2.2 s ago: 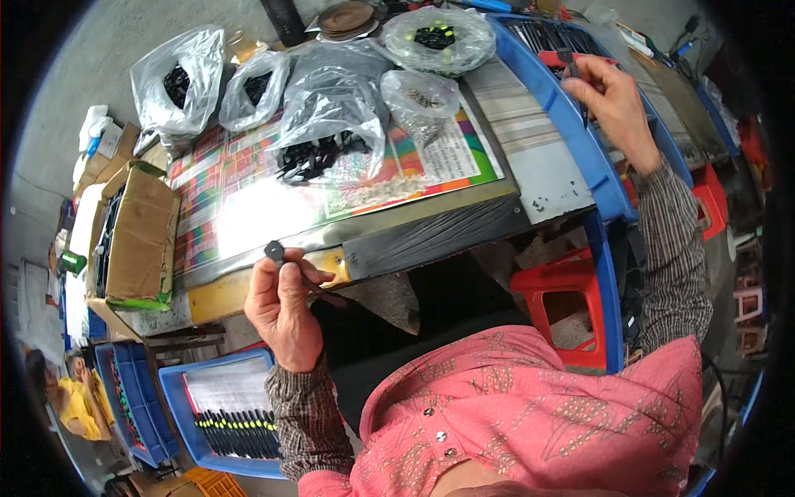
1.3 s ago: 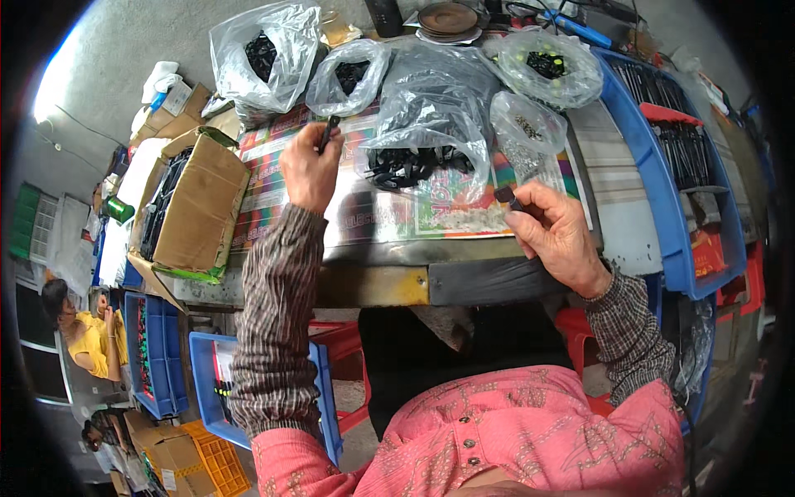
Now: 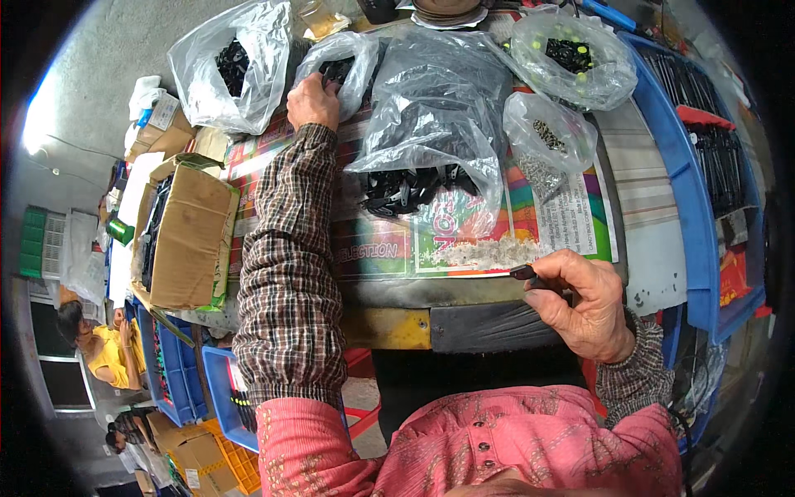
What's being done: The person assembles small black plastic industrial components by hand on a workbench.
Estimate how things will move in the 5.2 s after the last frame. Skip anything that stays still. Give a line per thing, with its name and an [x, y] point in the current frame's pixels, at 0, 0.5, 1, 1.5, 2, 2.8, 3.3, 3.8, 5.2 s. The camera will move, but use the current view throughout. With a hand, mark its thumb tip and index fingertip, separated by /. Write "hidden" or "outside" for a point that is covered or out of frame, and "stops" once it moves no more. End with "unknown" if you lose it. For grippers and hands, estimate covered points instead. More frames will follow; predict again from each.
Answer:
black plastic compass leg: hidden [321, 119] [366, 306] [390, 362] [395, 376] [403, 374] [403, 370] [408, 365] [406, 364]
black plastic compass leg: [544, 283] [545, 266] [511, 317] [477, 376] [463, 389] stops
small black hinge insert with pin: hidden hidden [410, 305] [430, 363] [428, 378] [436, 373] stops
left hand: [332, 85]/[321, 83] [341, 114]/[339, 118] [399, 309]/[400, 290] [412, 364]/[415, 351] [417, 378]/[418, 367] [427, 375]/[428, 367] [428, 373]/[427, 364] [432, 369]/[427, 360] [429, 366]/[428, 359]
right hand: [526, 299]/[533, 277] [530, 278]/[535, 265] [497, 330]/[505, 317] [462, 381]/[469, 370] [448, 398]/[458, 383] [449, 395]/[456, 383] [451, 389]/[452, 379] stops

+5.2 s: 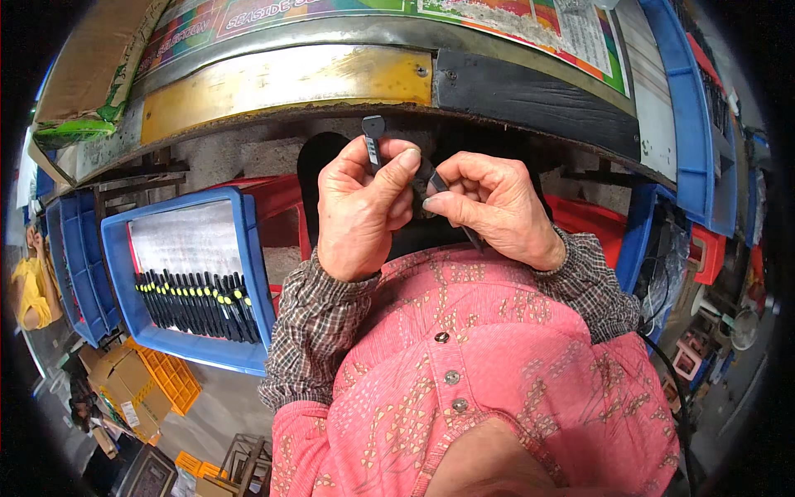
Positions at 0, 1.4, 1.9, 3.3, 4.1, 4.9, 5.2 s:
black plastic compass leg: [375, 155] [373, 161] [378, 166] [406, 215] [421, 215] stops
black plastic compass leg: [447, 199] [443, 199] [441, 202] [433, 213] stops
left hand: [412, 157]/[408, 150] [413, 164]/[414, 160] [412, 167]/[413, 158] [408, 203]/[412, 199] [419, 195]/[422, 192] stops
right hand: [433, 205]/[431, 195] [429, 205]/[430, 198] [426, 211]/[432, 202] [427, 211]/[417, 181] [426, 210]/[416, 170] stops

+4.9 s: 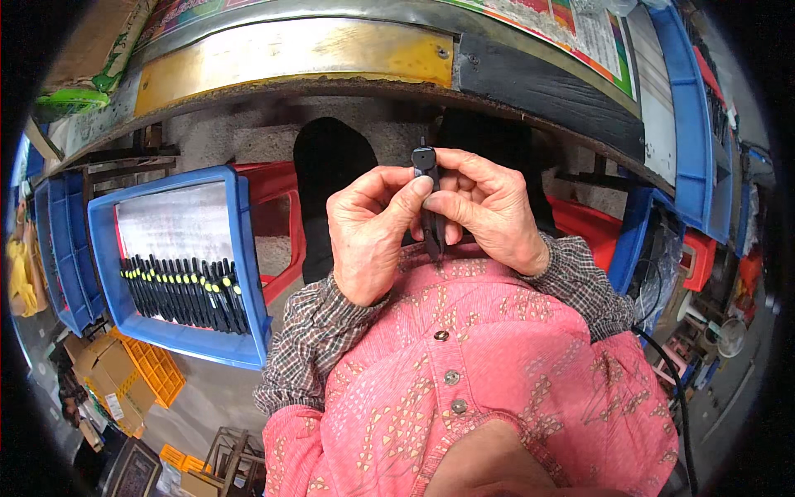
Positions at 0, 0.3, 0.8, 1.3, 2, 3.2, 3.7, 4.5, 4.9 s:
small black hinge insert with pin: [424, 148] [422, 147] [421, 148] [420, 148] [420, 146] [418, 146] [417, 146] [439, 169] [443, 165]
left hand: [425, 183]/[427, 180] [423, 182]/[426, 180] [423, 183]/[426, 183] [422, 181]/[425, 181] [415, 181]/[418, 180] [420, 181]/[421, 183] [421, 181]/[422, 183] [440, 200]/[438, 197] [442, 193]/[440, 192]
right hand: [432, 197]/[423, 156] [431, 197]/[423, 156] [430, 197]/[421, 158] [429, 194]/[420, 155] [429, 194]/[419, 159] [429, 193]/[419, 158] [428, 194]/[418, 157] [440, 178]/[441, 178] [446, 176]/[448, 178]

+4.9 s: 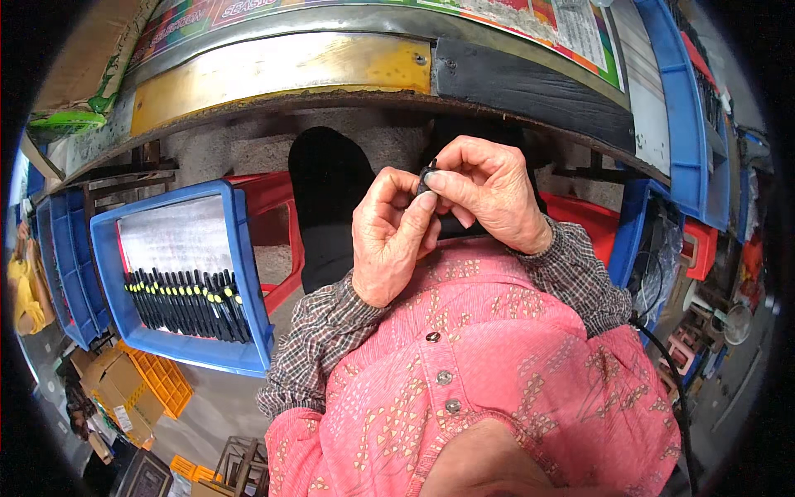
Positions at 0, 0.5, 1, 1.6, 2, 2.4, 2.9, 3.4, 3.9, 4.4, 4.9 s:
black plastic compass leg: [419, 209] [425, 209] [422, 208] [426, 202] [426, 189] [426, 175] [409, 172] [400, 152] [379, 191] [339, 236] [345, 217]
black plastic compass leg: [425, 212] [430, 214] [427, 212] [430, 206] [431, 194] [432, 179] [414, 177] [404, 156] [384, 195] [346, 240] [350, 221]
small black hinge insert with pin: [431, 169] [442, 171] [437, 170] [438, 176] [447, 159] [446, 140] [428, 139] [415, 113] hidden hidden hidden
left hand: [432, 197]/[429, 195] [436, 202]/[434, 198] [432, 196]/[432, 195] [434, 198]/[437, 197] [444, 182]/[444, 182] [438, 168]/[436, 170] [420, 164]/[419, 164] [407, 143]/[408, 147] [396, 178]/[394, 181] [345, 231]/[346, 227] [348, 211]/[346, 205]
right hand: [434, 179]/[436, 181] [435, 181]/[438, 181] [443, 169]/[441, 176] [444, 178]/[448, 180] [451, 160]/[455, 161] [500, 105]/[498, 95] outside unknown

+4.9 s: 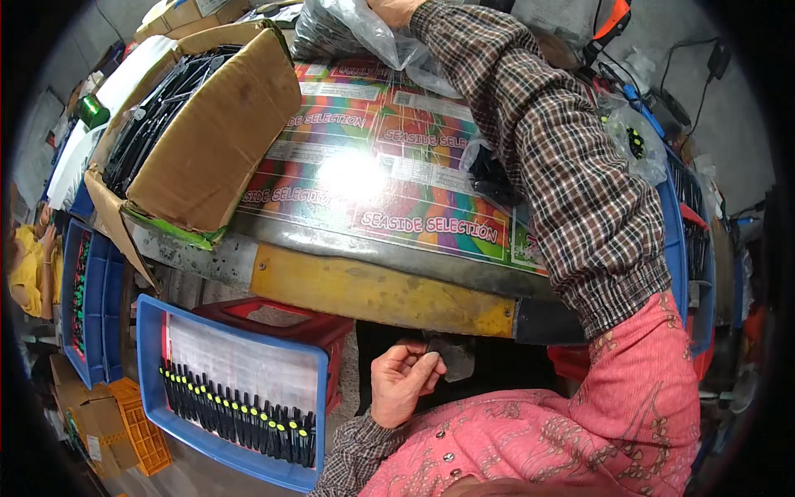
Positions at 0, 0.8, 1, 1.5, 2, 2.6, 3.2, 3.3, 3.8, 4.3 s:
black plastic compass leg: [429, 360] [435, 369] [441, 381] [481, 401] [500, 401] [507, 399] [513, 402] [514, 402] [512, 405] [508, 407]
black plastic compass leg: [432, 363] [438, 372] [445, 383] [484, 403] [502, 403] [509, 401] [514, 404] stops
small black hinge insert with pin: hidden hidden hidden [496, 377] [514, 379] [521, 383] hidden hidden hidden hidden
round black compass cap with stem: hidden outside [485, 146] [546, 353] [539, 372] [536, 377] [537, 389] [537, 392] [532, 397] [524, 390]
left hand: [432, 356]/[430, 353] [439, 365]/[439, 364] [446, 377]/[445, 377] [487, 397]/[485, 396] [504, 398]/[504, 397] [510, 400]/[512, 397] [516, 407]/[517, 404] [517, 408]/[517, 405] [512, 410]/[512, 404] [514, 403]/[515, 402]
right hand: outside/[372, 1] outside [507, 151]/[500, 131] [556, 355]/[553, 339] [552, 369]/[547, 361] [549, 370]/[542, 364] [548, 383]/[543, 379] [546, 386]/[543, 382] [542, 394]/[540, 389] [527, 379]/[520, 378]

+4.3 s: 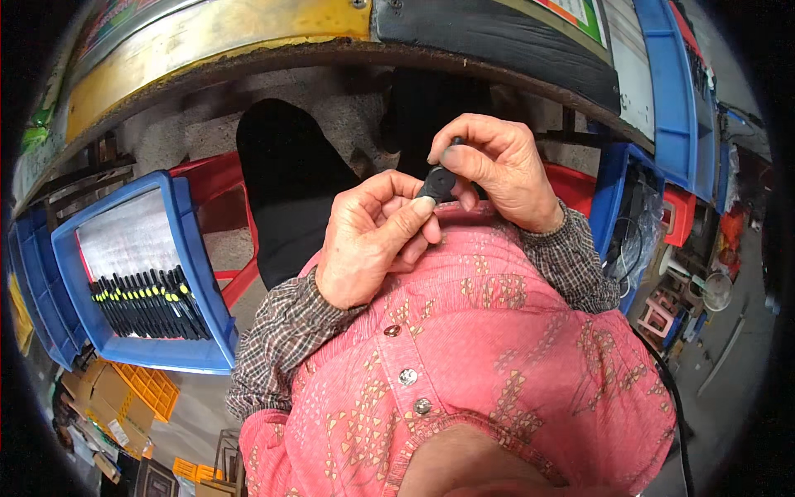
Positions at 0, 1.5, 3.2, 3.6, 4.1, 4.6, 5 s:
black plastic compass leg: [419, 207] [417, 195] [431, 186] [431, 148] [417, 140] stops
black plastic compass leg: [422, 210] [420, 197] [435, 191] [436, 154] [422, 147] stops
round black compass cap with stem: [442, 178] [435, 168] [452, 154] [456, 110] [440, 101] stops
left hand: [427, 201]/[433, 200] [424, 187]/[425, 191] [443, 174]/[439, 180] [444, 138]/[439, 136] [428, 129]/[429, 130] stops
right hand: [443, 156]/[433, 157] [435, 148]/[428, 158] [453, 131]/[445, 137] [546, 58]/[535, 41] outside outside outside

